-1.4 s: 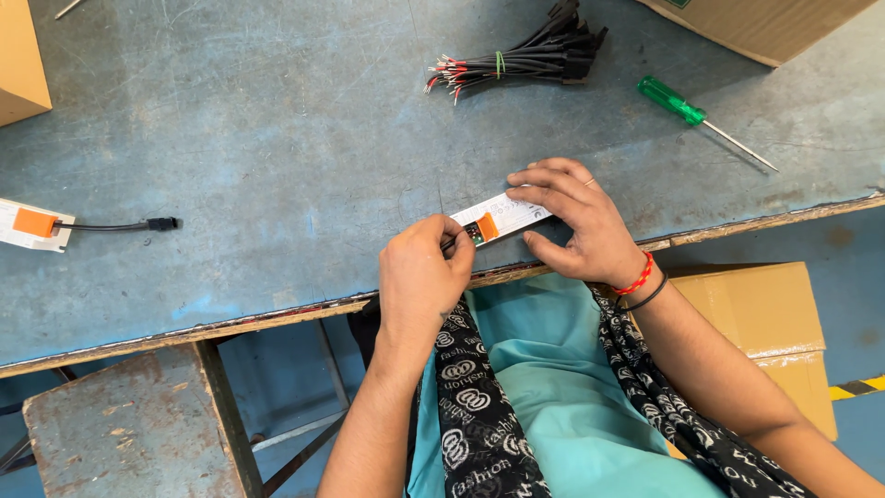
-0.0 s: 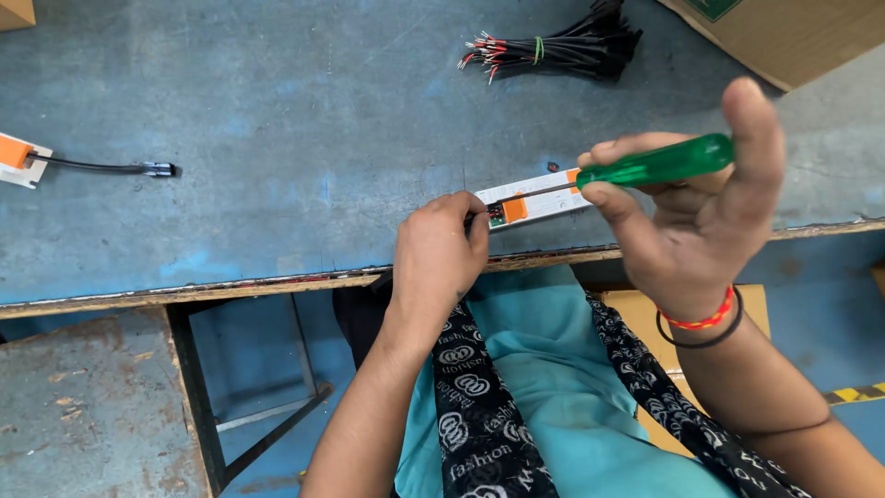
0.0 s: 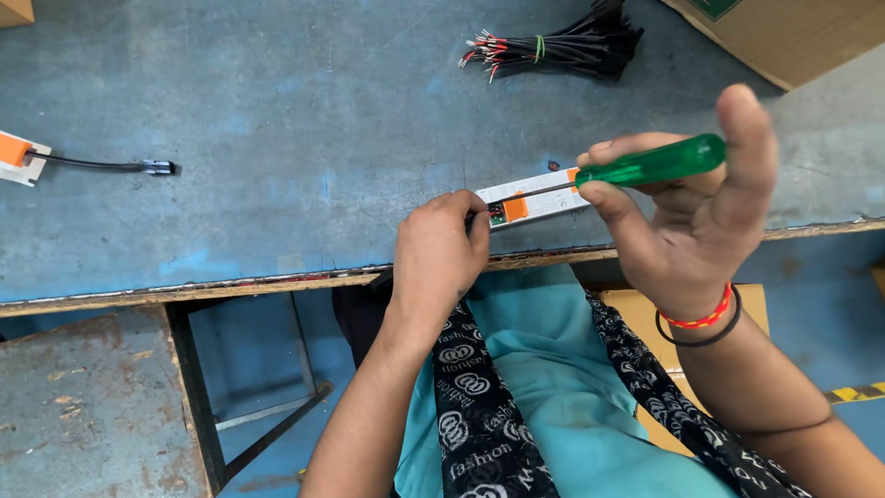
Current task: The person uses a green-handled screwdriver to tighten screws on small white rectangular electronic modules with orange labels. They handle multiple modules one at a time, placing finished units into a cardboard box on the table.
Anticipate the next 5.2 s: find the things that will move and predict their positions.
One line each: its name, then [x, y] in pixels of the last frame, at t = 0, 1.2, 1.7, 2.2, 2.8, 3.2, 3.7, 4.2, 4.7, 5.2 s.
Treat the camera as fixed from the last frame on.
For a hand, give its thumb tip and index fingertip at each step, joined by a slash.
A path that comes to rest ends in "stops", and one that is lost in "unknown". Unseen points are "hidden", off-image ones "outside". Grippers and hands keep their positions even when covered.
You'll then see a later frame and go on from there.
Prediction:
green-handled screwdriver: [599, 174] [576, 195] [573, 189] [571, 188] [565, 191] [560, 196] [559, 197] [562, 197] stops
short black cable with connector: [467, 224] [470, 222] [470, 223] [471, 222] [471, 222] [389, 282] [389, 270] [469, 226] [468, 227] [403, 262]
right hand: [587, 183]/[726, 102] [557, 205]/[623, 137] [561, 198]/[636, 133] [557, 198]/[627, 132] [551, 202]/[612, 139] [545, 201]/[598, 143] [541, 203]/[598, 149] [542, 201]/[599, 147] [541, 199]/[597, 152] [544, 198]/[603, 141]

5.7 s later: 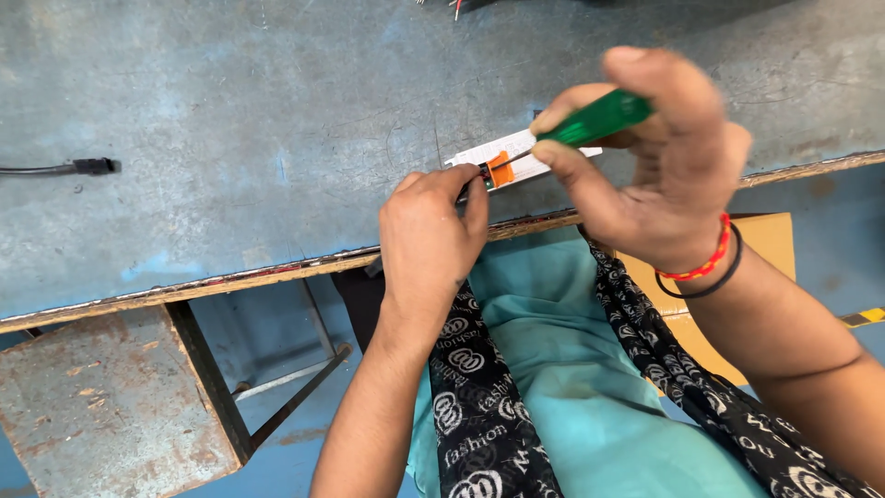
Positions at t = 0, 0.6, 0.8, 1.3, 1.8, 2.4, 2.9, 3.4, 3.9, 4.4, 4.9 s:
white electronic module with orange end covers: [526, 156] [525, 156] [526, 162] [531, 183] [529, 195] [530, 193] [522, 189] [523, 188] [527, 191] stops
green-handled screwdriver: [561, 134] [559, 132] [557, 134] [570, 177] [564, 175] [564, 177] [552, 180] [553, 178] [555, 178] [570, 158] [621, 196]
short black cable with connector: [458, 205] [455, 193] [450, 195] [456, 218] [467, 209] [463, 212] [462, 206] [390, 218] [453, 204] [445, 212] [425, 224]
left hand: [479, 180]/[475, 170] [475, 172]/[466, 169] [472, 167]/[466, 161] [472, 200]/[466, 195] [475, 192]/[468, 196] [475, 194]/[468, 193] [479, 194]/[472, 192] [482, 199]/[481, 188] [469, 197]/[461, 192] [470, 202]/[463, 193] [461, 207]/[449, 207]
right hand: [540, 143]/[623, 53] [539, 143]/[619, 59] [537, 150]/[618, 56] [554, 188]/[637, 114] [545, 186]/[622, 120] [548, 186]/[629, 120] [532, 197]/[589, 134] [531, 194]/[596, 132] [533, 188]/[595, 121] [569, 185]/[620, 110] [523, 242]/[534, 157]

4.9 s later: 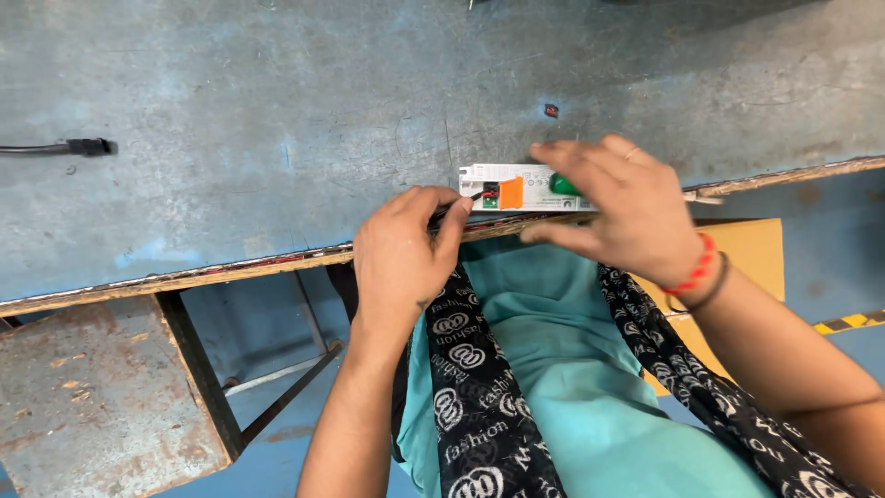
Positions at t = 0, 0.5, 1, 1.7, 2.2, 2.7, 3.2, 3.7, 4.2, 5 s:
white electronic module with orange end covers: [536, 188] [530, 187] [534, 187] [529, 186] [529, 192] [538, 180] [528, 177] [528, 177] [529, 168] [510, 167]
green-handled screwdriver: [629, 191] [624, 180] [628, 179] [629, 175] [633, 179] [750, 192] [599, 317] [583, 245] [533, 158] [647, 126]
short black cable with connector: [440, 214] [436, 210] [484, 217] [452, 214] [389, 312] [449, 262] [364, 402] [364, 402] [418, 254] [419, 262]
left hand: [467, 200]/[454, 200] [458, 196]/[453, 196] [483, 195]/[476, 201] [471, 192]/[460, 156] [463, 207]/[439, 177] [474, 218]/[448, 150] [543, 344]/[535, 325] [441, 246]/[325, 147] [491, 213]/[456, 161] [474, 212]/[442, 161]
right hand: [529, 237]/[542, 151] [533, 213]/[534, 177] [533, 211]/[538, 178] [536, 215]/[537, 176] [533, 222]/[536, 184] outside/[830, 189] [708, 276]/[678, 298] [555, 202]/[515, 194] [553, 105]/[534, 170] [586, 107]/[582, 151]

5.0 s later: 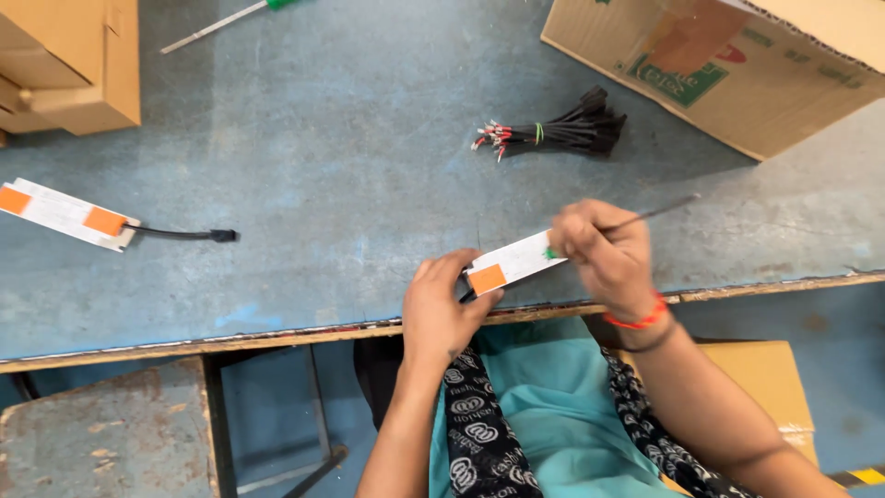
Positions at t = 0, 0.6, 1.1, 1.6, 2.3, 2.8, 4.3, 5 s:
white electronic module with orange end covers: [523, 259] [537, 289] [535, 296] [516, 316] [62, 362] [42, 267] [17, 323] [28, 323]
green-handled screwdriver: [608, 230] [583, 285] [575, 297] [554, 323] [576, 267] [555, 252] [537, 222] [537, 220]
short black cable with connector: [465, 297] [467, 350] [433, 369] [385, 400] [136, 484] [154, 322] [164, 325] [171, 291]
left hand: [495, 291]/[474, 253] [490, 317]/[476, 320] [395, 354]/[393, 344] [397, 417]/[389, 292] [130, 329]/[36, 368] [133, 264]/[30, 284] [35, 293]/[43, 301] [43, 290]/[47, 289]
right hand: [569, 216]/[571, 245] [548, 308]/[524, 258] [534, 327]/[524, 273] [497, 351]/[505, 283] [538, 280]/[540, 256] [535, 267]/[538, 249] [519, 238]/[526, 224] [521, 232]/[530, 218]

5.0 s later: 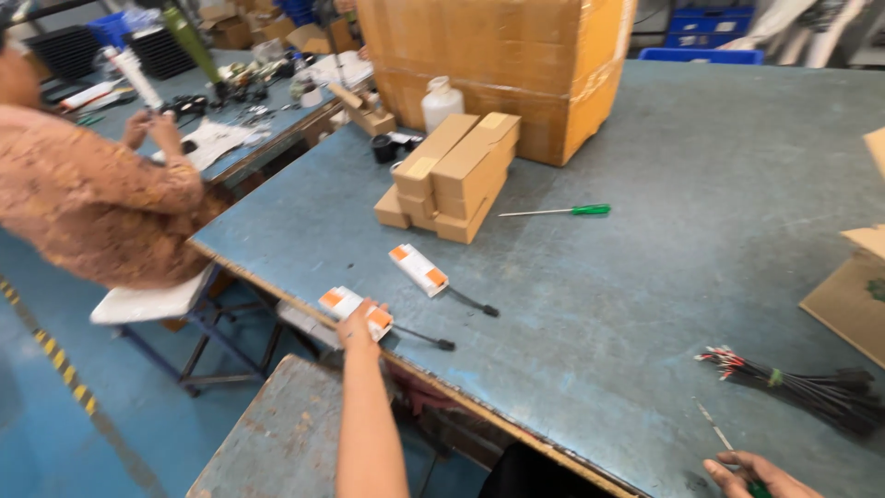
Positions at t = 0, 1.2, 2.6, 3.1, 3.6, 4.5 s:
white electronic module with orange end covers: [355, 313] [180, 93] [311, 216] [476, 350] [567, 413] [572, 382]
green-handled screwdriver: [734, 455] [749, 464] [738, 456] [694, 448] [660, 452] [604, 461]
short black cable with connector: [423, 336] [240, 197] [421, 263] [546, 459] hidden hidden
left hand: [368, 300]/[366, 301] [215, 102]/[159, 98] [285, 224]/[304, 203] [452, 335]/[483, 320] [565, 386]/[582, 394] [586, 365]/[585, 363]
right hand: [710, 456]/[726, 450] [722, 472]/[738, 466] [714, 473]/[725, 464] [647, 458]/[651, 435] [600, 484]/[595, 448] [609, 452]/[601, 413]

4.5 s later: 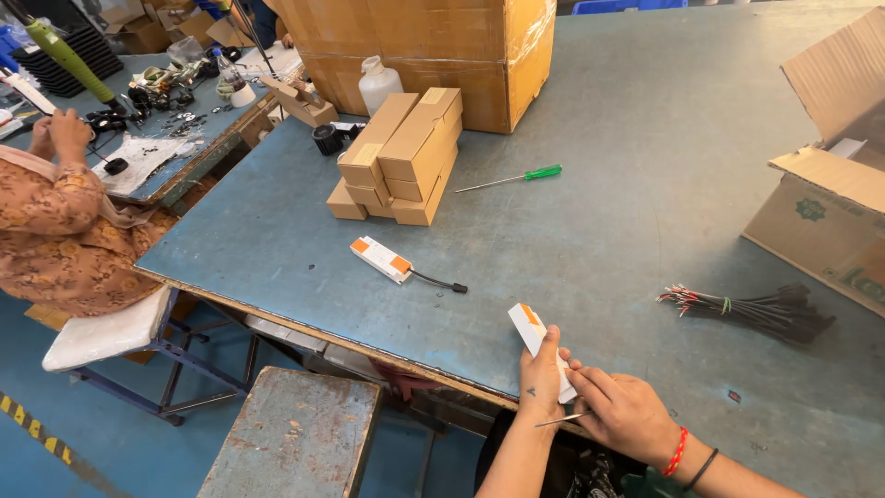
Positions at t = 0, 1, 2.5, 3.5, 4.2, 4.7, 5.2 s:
white electronic module with orange end covers: [539, 346] [547, 348] [547, 335] [573, 347] [548, 331] [548, 328] [576, 323]
green-handled screwdriver: [578, 416] [583, 401] [651, 399] [658, 390] [701, 391] [676, 397] [693, 398]
short black cable with connector: hidden hidden [594, 413] [615, 415] [574, 408] [605, 407] [614, 415]
left hand: [551, 328]/[551, 326] [562, 332]/[563, 333] [520, 331]/[553, 321] [568, 350]/[592, 339] [523, 318]/[554, 308] [543, 317]/[542, 303] [585, 329]/[543, 296]
right hand: [582, 408]/[570, 372] [571, 410]/[564, 360] [619, 377]/[601, 375] [619, 362]/[649, 385] [685, 354]/[666, 372] [678, 402]/[659, 373] [698, 415]/[679, 391]

